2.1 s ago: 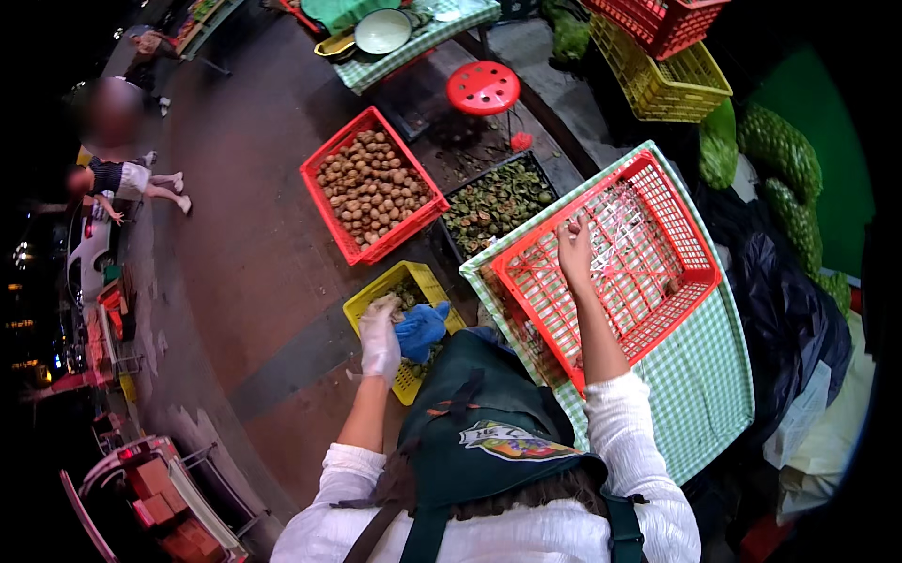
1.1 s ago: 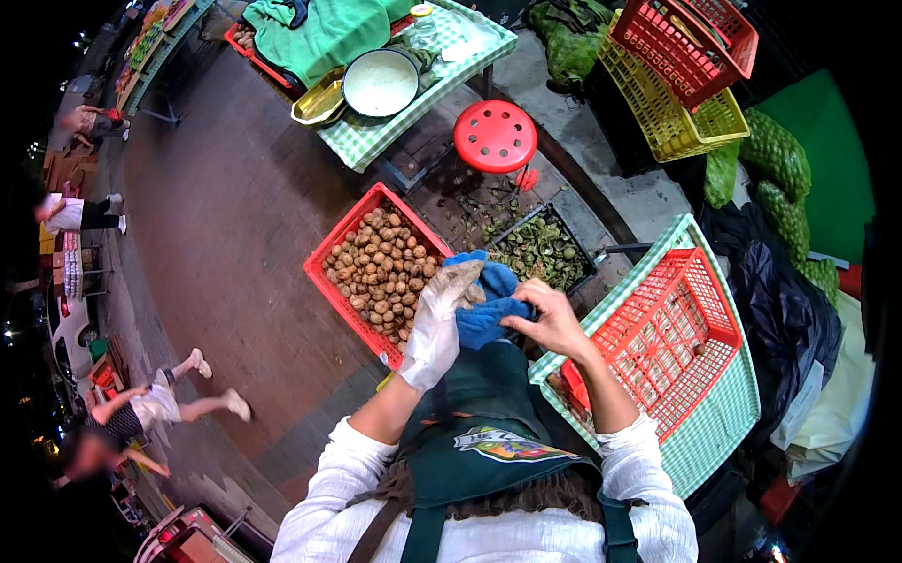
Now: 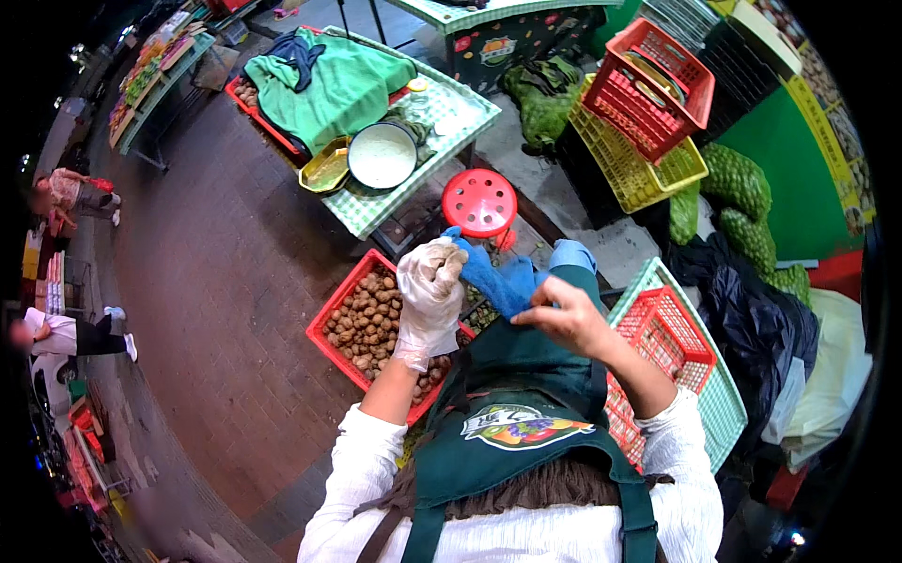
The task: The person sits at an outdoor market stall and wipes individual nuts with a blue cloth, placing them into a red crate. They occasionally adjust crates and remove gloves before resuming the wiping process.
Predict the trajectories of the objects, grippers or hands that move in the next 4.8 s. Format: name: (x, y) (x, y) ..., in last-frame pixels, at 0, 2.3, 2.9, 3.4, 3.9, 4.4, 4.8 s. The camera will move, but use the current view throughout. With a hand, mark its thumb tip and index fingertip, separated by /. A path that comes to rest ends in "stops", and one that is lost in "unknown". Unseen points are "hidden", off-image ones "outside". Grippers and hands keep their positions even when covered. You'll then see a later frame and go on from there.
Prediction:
blue cloth: (500, 279) (577, 216) (593, 237) (555, 263) (496, 305) (479, 315) (505, 315)
left hand: (451, 271)/(465, 257) (544, 268)/(514, 297) (578, 324)/(570, 305) (595, 325)/(594, 317) (528, 295)/(527, 293) (468, 224)/(466, 223) (480, 236)/(480, 231)
right hand: (539, 324)/(522, 319) (592, 236)/(579, 239) (592, 252)/(590, 257) (564, 265)/(547, 272) (504, 322)/(497, 327) (465, 296)/(462, 294) (495, 321)/(493, 318)

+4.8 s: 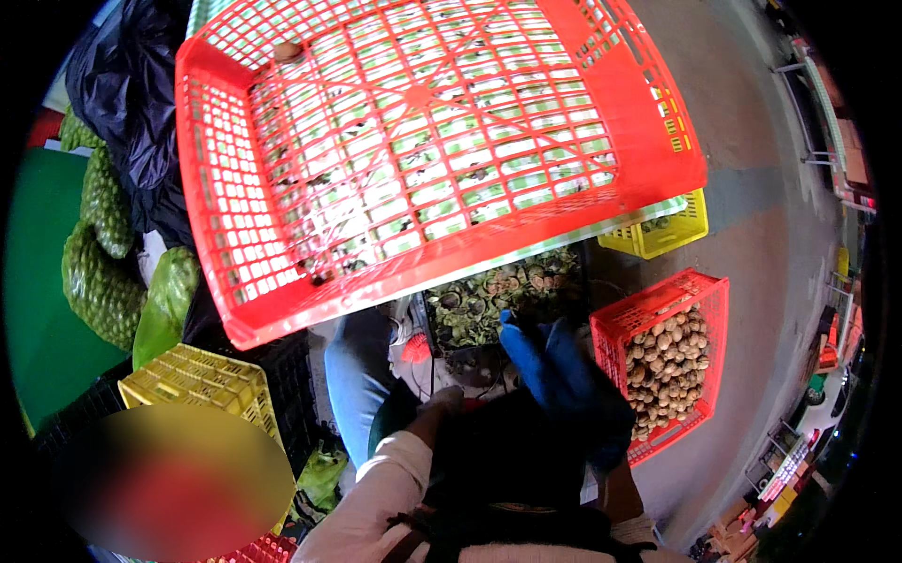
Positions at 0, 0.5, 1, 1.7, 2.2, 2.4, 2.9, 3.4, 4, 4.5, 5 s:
blue cloth: (567, 383) (571, 377) (637, 525) (686, 462) (699, 468) (694, 460) (616, 462) (526, 446) (561, 425) (552, 426) (560, 422)
brown walnut: hidden hidden hidden hidden hidden (668, 312) (538, 426) (498, 409) (523, 388) (511, 385) (537, 397)
left hand: (464, 405)/(457, 405) (469, 365)/(467, 365) (485, 327)/(489, 319) (592, 358)/(612, 344) (652, 310)/(649, 304) (663, 331)/(662, 325) (554, 464)/(541, 442) (506, 424)/(504, 433) (517, 407)/(520, 409) (506, 403)/(510, 411) (529, 430)/(525, 418)
right hand: (595, 396)/(586, 391) (576, 384)/(575, 365) outside/(701, 544) (719, 496)/(735, 472) (723, 485)/(729, 456) (718, 475)/(728, 446) (637, 465)/(634, 436) (487, 443)/(495, 419) (525, 419)/(523, 405) (524, 412)/(518, 392) (569, 397)/(541, 398)

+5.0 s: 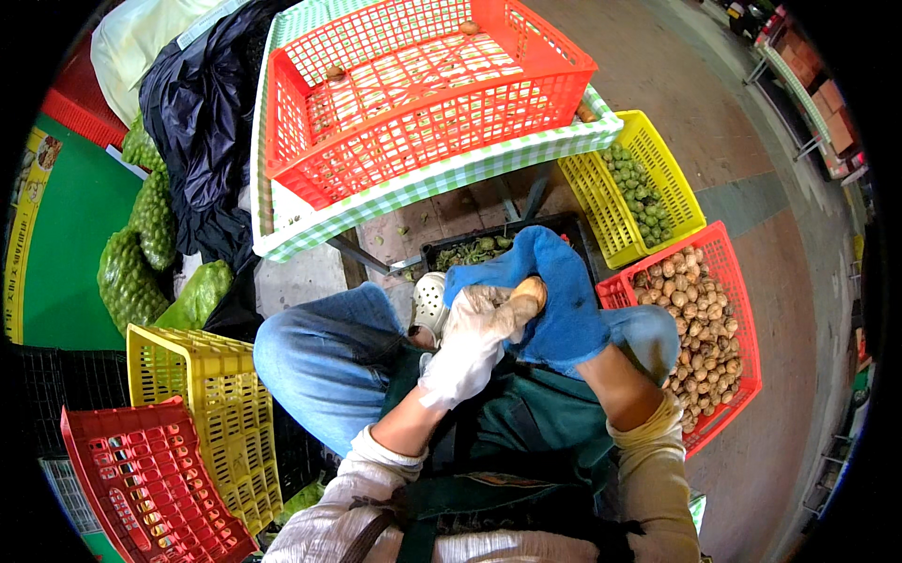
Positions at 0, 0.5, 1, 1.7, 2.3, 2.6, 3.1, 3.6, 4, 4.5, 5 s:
blue cloth: (552, 291) (548, 303) (547, 296) (535, 284) (519, 349) (557, 377) (553, 396) (549, 354) (506, 311) (511, 304) (517, 299)
brown walnut: (530, 293) (512, 287) (518, 286) (486, 259) (352, 83) (364, 85) stops
brown walnut: hidden hidden hidden hidden hidden hidden hidden (608, 251) (474, 296) (487, 289) (485, 305)
left hand: (524, 317)/(520, 314) (519, 300)/(510, 277) (526, 285)/(513, 271) (472, 247)/(506, 240) (438, 79)/(400, 75) (625, 286)/(638, 265) (622, 310)/(622, 306) (609, 283)/(619, 247) (492, 314)/(475, 292) (493, 303)/(486, 284) (489, 295)/(479, 275)
right hand: (548, 245)/(524, 262) (508, 272)/(491, 261) (511, 263)/(496, 248) (499, 269)/(491, 260) (478, 348)/(459, 326) (520, 354)/(501, 353) (528, 373)/(535, 371) (519, 335)/(512, 316) (467, 291)/(452, 255) (504, 259)/(483, 267) (476, 288)/(469, 269)

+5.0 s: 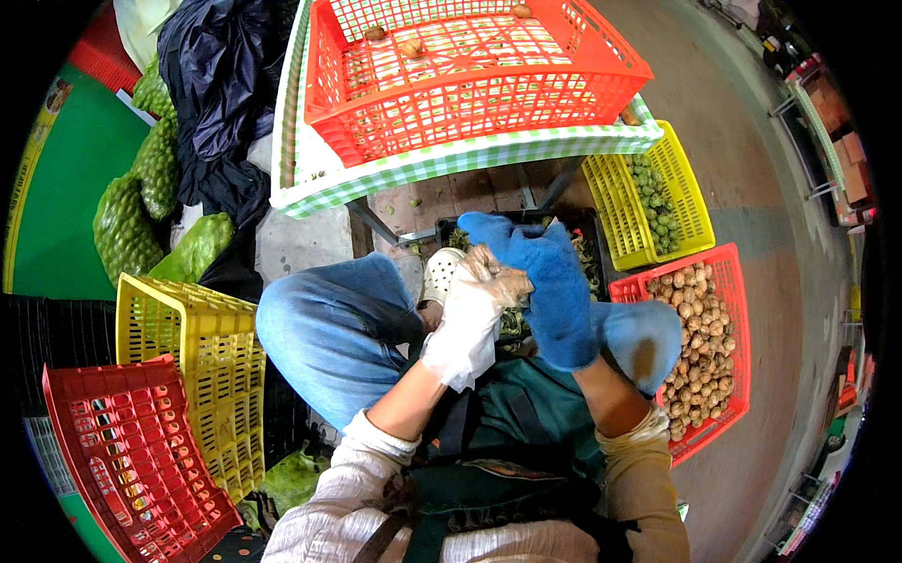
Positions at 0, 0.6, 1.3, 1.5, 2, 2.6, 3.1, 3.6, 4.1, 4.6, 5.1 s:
blue cloth: (550, 286) (553, 305) (583, 290) (585, 297) (595, 287) (596, 297) (591, 280) (584, 302) (565, 293) (592, 284) (585, 297)
brown walnut: (516, 289) (534, 286) (557, 284) (547, 263) (548, 262) (557, 270) (544, 253) (546, 259) (548, 266) (550, 273) (546, 286)
left hand: (522, 278)/(512, 257) (510, 248)/(529, 282) (572, 307)/(570, 282) (550, 280)/(549, 250) (560, 272)/(568, 254) (549, 270)/(565, 267) (543, 263)/(558, 255) (546, 286)/(553, 288) (541, 256)/(559, 252) (565, 287)/(574, 272) (566, 303)/(561, 278)
right hand: (510, 269)/(504, 249) (520, 269)/(511, 254) (594, 240)/(568, 234) (547, 266)/(534, 242) (574, 248)/(570, 253) (567, 274)/(551, 258) (559, 249)/(541, 230) (545, 295)/(549, 269) (527, 263)/(518, 252) (560, 280)/(557, 248) (566, 268)/(543, 258)

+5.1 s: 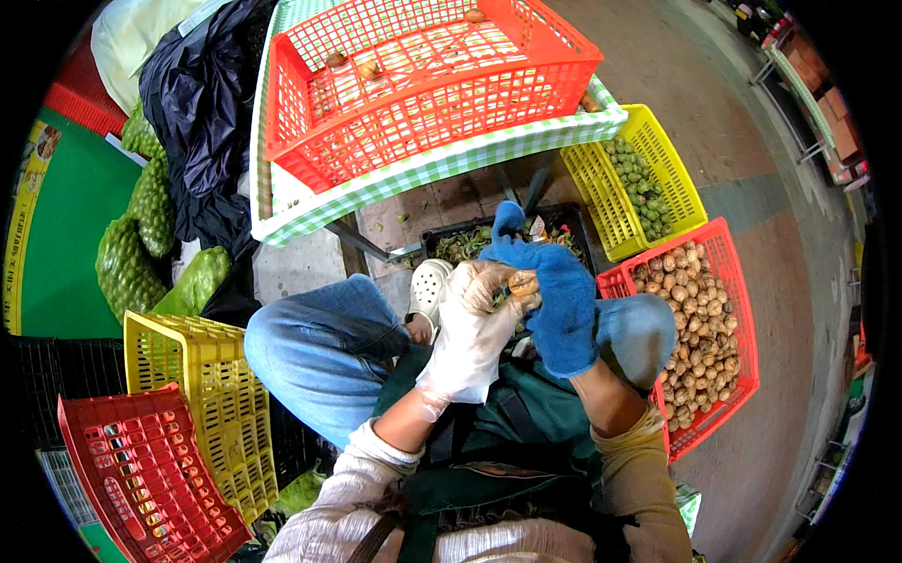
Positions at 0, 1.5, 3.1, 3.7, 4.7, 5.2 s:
blue cloth: (554, 293) (666, 272) hidden hidden hidden (673, 280)
red crate holding gold trays: (145, 474) (145, 474) outside outside (344, 547) (346, 544)
brown walnut: (523, 286) (401, 57) stops
left hand: (535, 301)/(522, 276) outside outside outside outside (290, 496)/(263, 496)
right hand: (530, 266)/(507, 259) (563, 215)/(566, 192) outside (320, 555)/(279, 562) (345, 550)/(329, 539) (468, 318)/(470, 320)

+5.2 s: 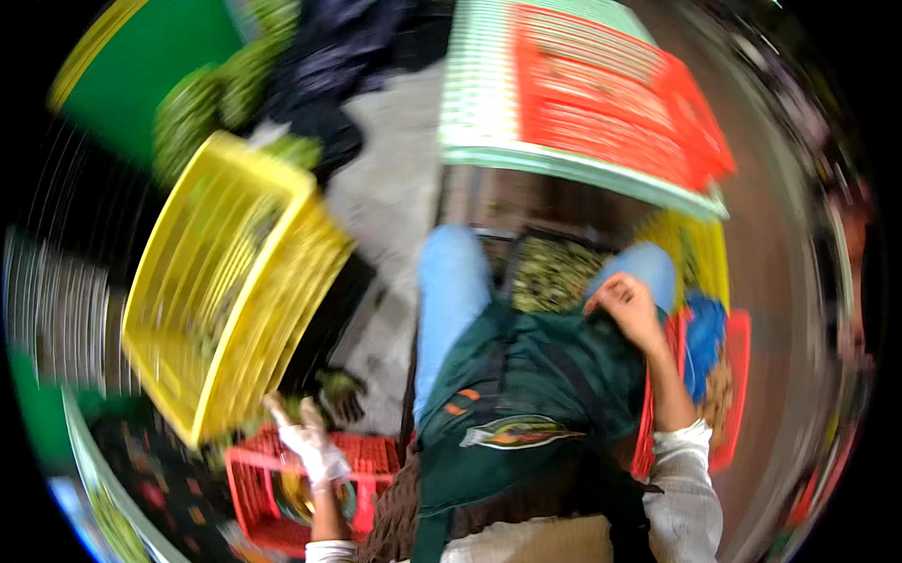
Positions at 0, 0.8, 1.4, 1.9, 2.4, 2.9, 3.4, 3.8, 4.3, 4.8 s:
blue cloth: (702, 342) (702, 342) (706, 354) (700, 433) (118, 421) (146, 369) (139, 378) (74, 334) (304, 36) (520, 303)
red crate full of walnuts: (702, 391) (694, 401) (707, 403) (705, 467) (152, 464) (166, 352) (186, 330) (213, 311) (207, 296) (205, 308)
left hand: (306, 407)/(271, 397) (644, 338)/(650, 328) (683, 331)/(689, 330) (646, 353)/(636, 349) (126, 420)/(125, 416) (133, 410)/(135, 411) (126, 399)/(130, 397) (125, 386)/(111, 371) (120, 377)/(109, 361) (116, 388)/(109, 367)
right hand: (602, 297)/(600, 299) (674, 473)/(669, 472) (680, 484)/(683, 477) (757, 467)/(761, 459) (518, 217)/(501, 197) (238, 234)/(251, 228) (151, 349)/(144, 315) (49, 254)/(46, 242) unknown

